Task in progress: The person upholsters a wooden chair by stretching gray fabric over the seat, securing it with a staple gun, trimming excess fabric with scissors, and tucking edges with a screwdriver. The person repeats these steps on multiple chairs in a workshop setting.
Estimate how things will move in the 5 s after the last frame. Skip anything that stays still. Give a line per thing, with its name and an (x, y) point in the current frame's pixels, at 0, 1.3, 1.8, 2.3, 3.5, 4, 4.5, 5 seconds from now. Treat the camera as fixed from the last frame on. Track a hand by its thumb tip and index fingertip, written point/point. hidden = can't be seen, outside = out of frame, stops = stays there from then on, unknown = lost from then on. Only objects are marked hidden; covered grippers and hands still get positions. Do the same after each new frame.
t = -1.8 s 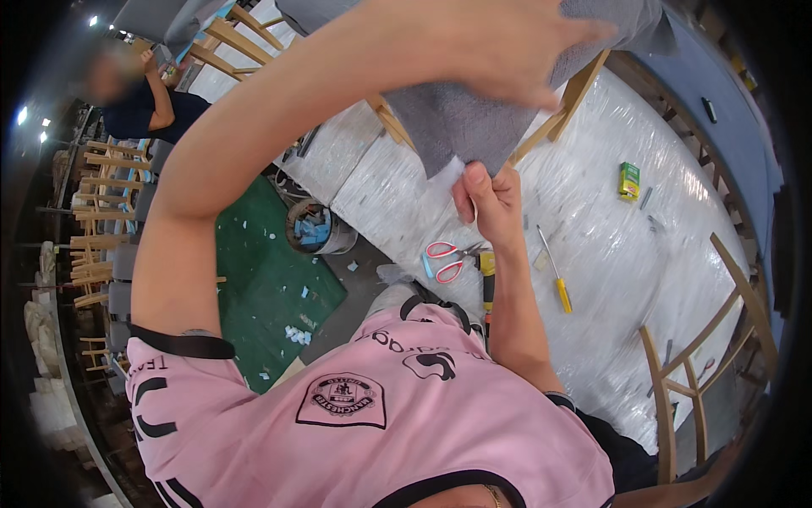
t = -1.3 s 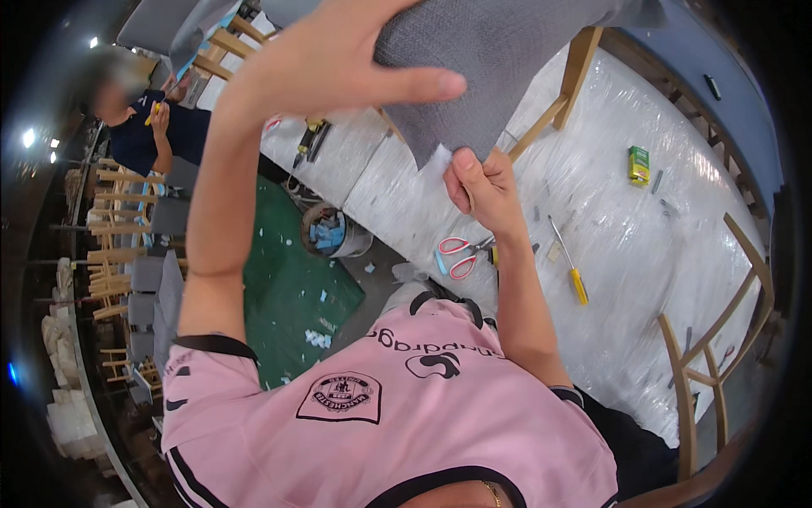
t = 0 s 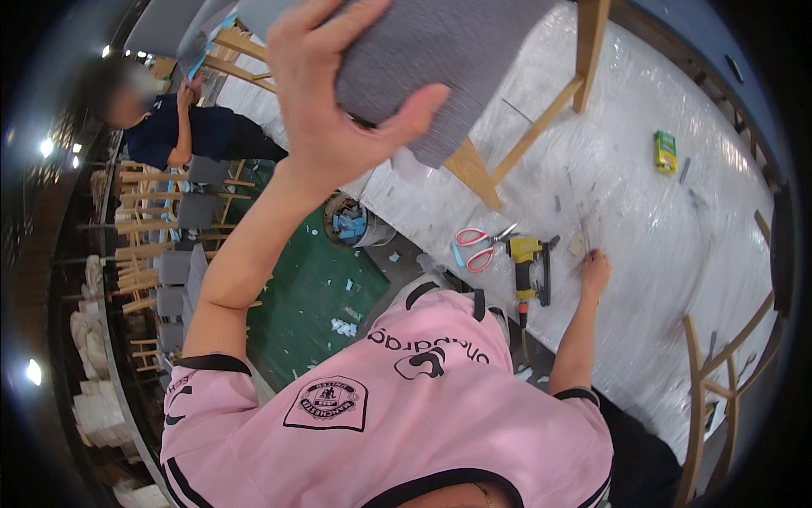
yellow-handled screwdriver: (589, 248) (497, 148) (496, 138) (526, 106) (577, 215) hidden hidden hidden
gray seat fabric: (431, 63) (436, 48) (436, 45) (459, 11) outside outside (432, 15) outside
left hand: (424, 83)/outside (433, 94)/outside (435, 101)/outside (425, 89)/(385, 3) (430, 76)/outside (458, 102)/outside (398, 136)/(431, 126) (352, 125)/(333, 81)
right hand: (589, 257)/(593, 253) (506, 160)/(491, 157) (495, 144)/(478, 140) (504, 113)/(498, 101) (577, 227)/(577, 222) (475, 143)/(439, 174) (482, 160)/(481, 199) (487, 145)/(491, 195)

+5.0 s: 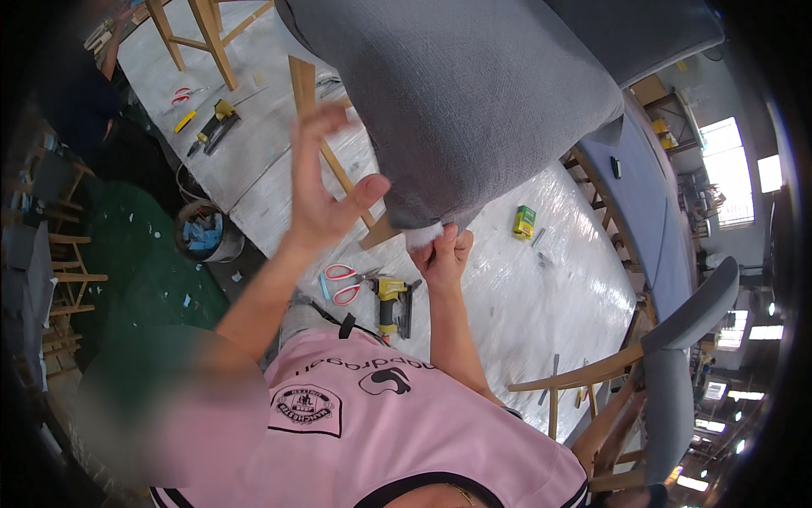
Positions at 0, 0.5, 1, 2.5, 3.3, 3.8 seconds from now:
gray seat fabric: (469, 95) (477, 135) (443, 75) (441, 135) (408, 114) (416, 130)
left hand: (390, 185)/(368, 123) (509, 167)/(549, 76) (517, 200)/(549, 165) (444, 219)/(439, 174) (356, 188)/(365, 178) (384, 177)/(381, 143)
right hand: (452, 224)/(429, 257) (444, 239)/(422, 267) (463, 220)/(427, 252) (452, 224)/(420, 259) (416, 194)/(377, 223) (421, 288)/(438, 292)

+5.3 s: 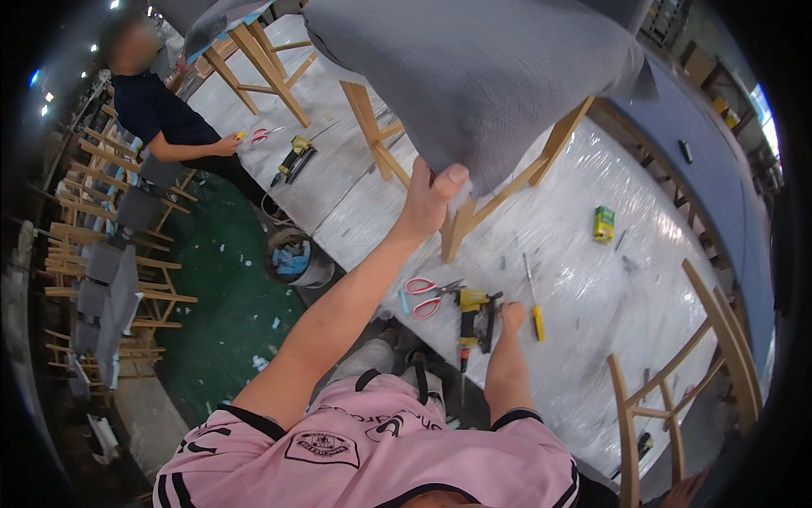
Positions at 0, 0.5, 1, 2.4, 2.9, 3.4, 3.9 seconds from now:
yellow pneumatic staple gun: (475, 316) (475, 316) (475, 316) (475, 316) (475, 316) (474, 310) (516, 283)
small flat wood piece: hidden (538, 252) (531, 148) (523, 145) (531, 142) hidden hidden
gray seat fabric: (469, 70) (473, 70) (512, 61) (513, 66) (512, 64) (475, 79) (467, 75)
left hand: (462, 167)/(466, 151) (456, 160)/(462, 152) (489, 158)/(490, 146) (487, 161)/(492, 160) (485, 162)/(492, 155) (462, 165)/(469, 146) (454, 159)/(461, 134)
right hand: (502, 301)/(510, 305) (535, 254)/(534, 255) (497, 168)/(513, 160) (488, 166)/(510, 166) (505, 163)/(523, 171) (466, 318)/(487, 302) (503, 281)/(523, 269)

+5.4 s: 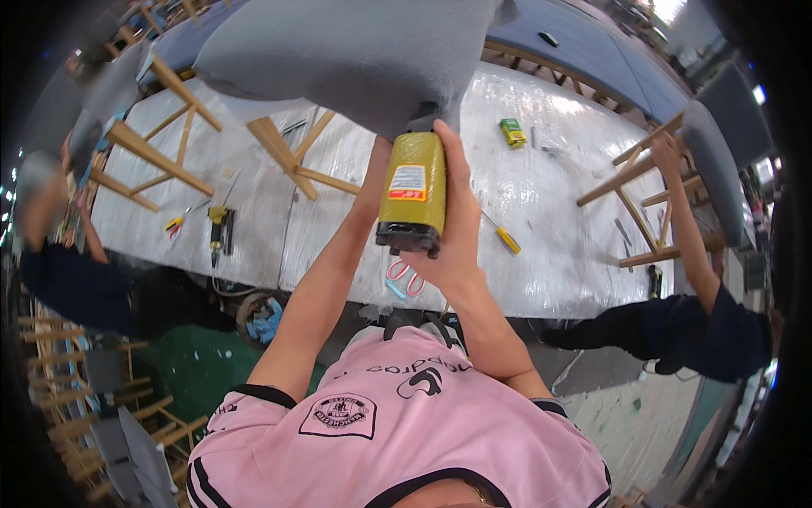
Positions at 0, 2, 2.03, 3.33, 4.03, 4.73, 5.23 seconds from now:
yellow pneumatic staple gun: (414, 188) (476, 261) stops
gray seat fabric: (362, 51) (320, 58) (320, 58) (387, 67) (444, 80) (429, 87) (436, 88)
left hand: (430, 132)/(428, 120) (411, 312)/(399, 315) (411, 305)/(400, 307) (406, 149)/(410, 142) (452, 144)/(447, 98) (437, 77)/(424, 87) (442, 85)/(423, 89)
right hand: (377, 222)/(442, 123) (566, 217)/(568, 217) (552, 220)/(553, 218) (468, 124)/(471, 115) (417, 213)/(412, 213) (444, 112)/(416, 115) (447, 113)/(427, 123)

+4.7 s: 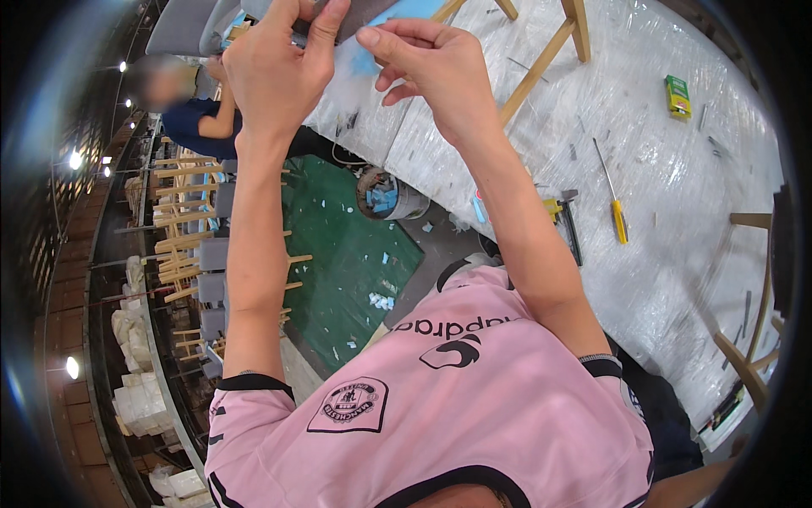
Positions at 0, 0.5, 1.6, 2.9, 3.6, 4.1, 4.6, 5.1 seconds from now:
left hand: (338, 0)/(308, 23) (347, 6)/(314, 23) (356, 36)/outside (375, 43)/outside (303, 101)/(357, 84) (340, 74)/(369, 72) (372, 67)/(412, 61) (353, 60)/(412, 56)
right hand: (368, 34)/(374, 35) (377, 33)/(382, 43) (388, 32)/(385, 49) (373, 51)/(382, 65) (570, 191)/(570, 184) (493, 211)/(495, 202) (499, 202)/(515, 210) (503, 206)/(511, 210)

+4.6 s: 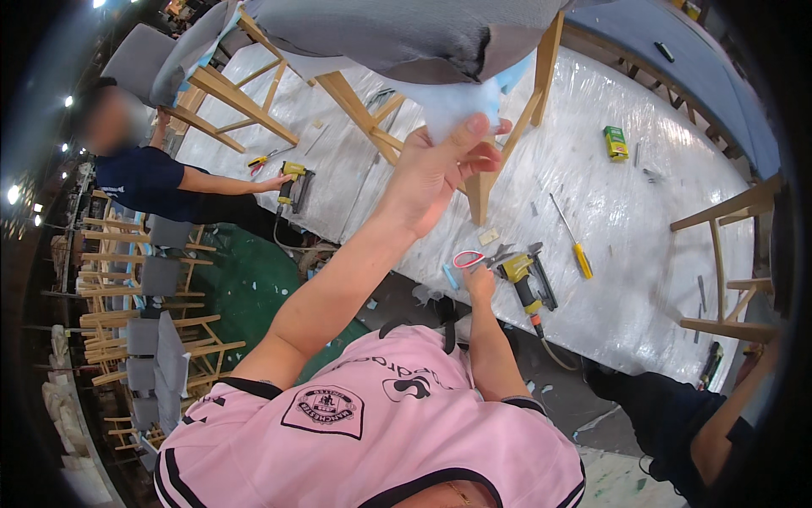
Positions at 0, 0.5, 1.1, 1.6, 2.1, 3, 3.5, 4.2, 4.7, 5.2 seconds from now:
red and white scissors: (477, 259) (469, 268) (539, 206) (486, 150) (494, 160) (494, 150) (253, 155) (258, 152) (310, 167) (348, 213)
left hand: (469, 116)/(485, 119) (447, 104)/(487, 114) (487, 114)/(508, 125) (497, 118)/(517, 127) (495, 118)/(513, 123) (472, 143)/(485, 139) (445, 97)/(461, 84) (453, 100)/(464, 89) stops
right hand: (463, 267)/(478, 272) (470, 270)/(476, 273) (574, 243)/(602, 187) (541, 199)/(576, 136) (538, 209)/(575, 129) (555, 210)/(575, 158) (415, 198)/(451, 172) (407, 160)/(448, 146) (448, 176)/(494, 172) (455, 233)/(487, 231)

